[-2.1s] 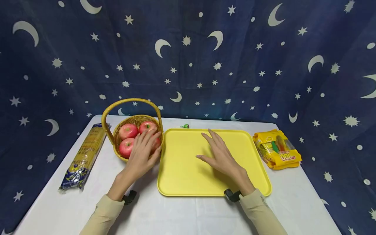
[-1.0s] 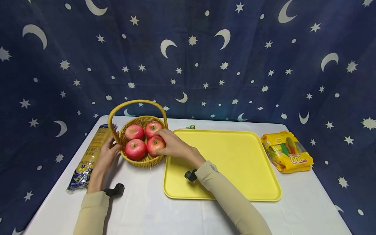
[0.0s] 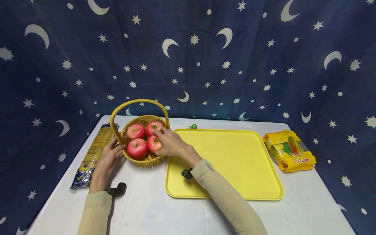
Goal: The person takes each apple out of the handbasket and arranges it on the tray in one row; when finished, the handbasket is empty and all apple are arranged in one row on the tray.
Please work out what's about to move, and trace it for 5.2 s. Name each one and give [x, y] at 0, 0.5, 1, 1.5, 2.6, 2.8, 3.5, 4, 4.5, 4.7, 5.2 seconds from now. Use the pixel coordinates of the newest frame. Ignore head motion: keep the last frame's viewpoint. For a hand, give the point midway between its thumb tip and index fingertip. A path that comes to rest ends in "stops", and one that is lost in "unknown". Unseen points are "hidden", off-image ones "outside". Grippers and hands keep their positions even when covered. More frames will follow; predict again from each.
red apple: [155, 144] [163, 141] [183, 140] [188, 143] [185, 145] stops
red apple: [137, 149] [137, 149] [137, 149] [137, 149] [137, 149] [137, 149] [137, 149] [137, 149] [143, 147] [148, 145] [166, 143]
right hand: [154, 142] [161, 141] [182, 140] [188, 141] [174, 138] [166, 138] [141, 144] [136, 148] [141, 146] [146, 144] [165, 143]

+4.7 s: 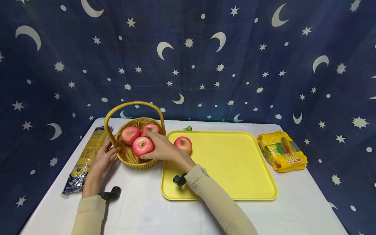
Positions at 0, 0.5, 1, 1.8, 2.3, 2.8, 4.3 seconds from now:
red apple: [143, 147] [161, 145] [186, 140] [207, 145] [205, 148] stops
right hand: [141, 147] [160, 145] [186, 140] [207, 145] [206, 148] [207, 144] [143, 136]

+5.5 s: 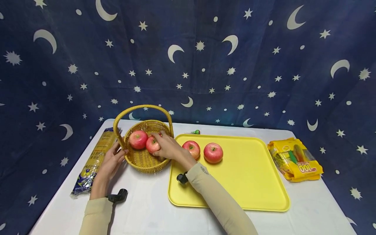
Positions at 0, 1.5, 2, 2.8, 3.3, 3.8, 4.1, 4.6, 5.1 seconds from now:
red apple: [153, 145] [201, 148] [224, 150] [240, 154] [238, 156] stops
right hand: [151, 144] [200, 149] [223, 150] [241, 154] [238, 155] [237, 150] [226, 145] [194, 145] [162, 143]

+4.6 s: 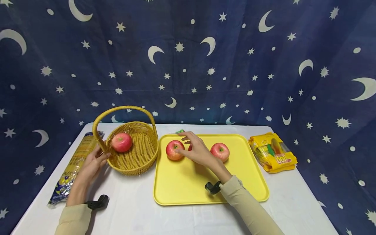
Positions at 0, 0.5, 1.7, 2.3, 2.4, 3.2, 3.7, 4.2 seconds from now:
red apple: [122, 142] [122, 142] [122, 145] [121, 149] [122, 149] [138, 147] [161, 145] [203, 139]
right hand: [178, 144] [145, 144] [122, 145] [119, 149] [121, 149] [136, 147] [160, 145] [203, 139]

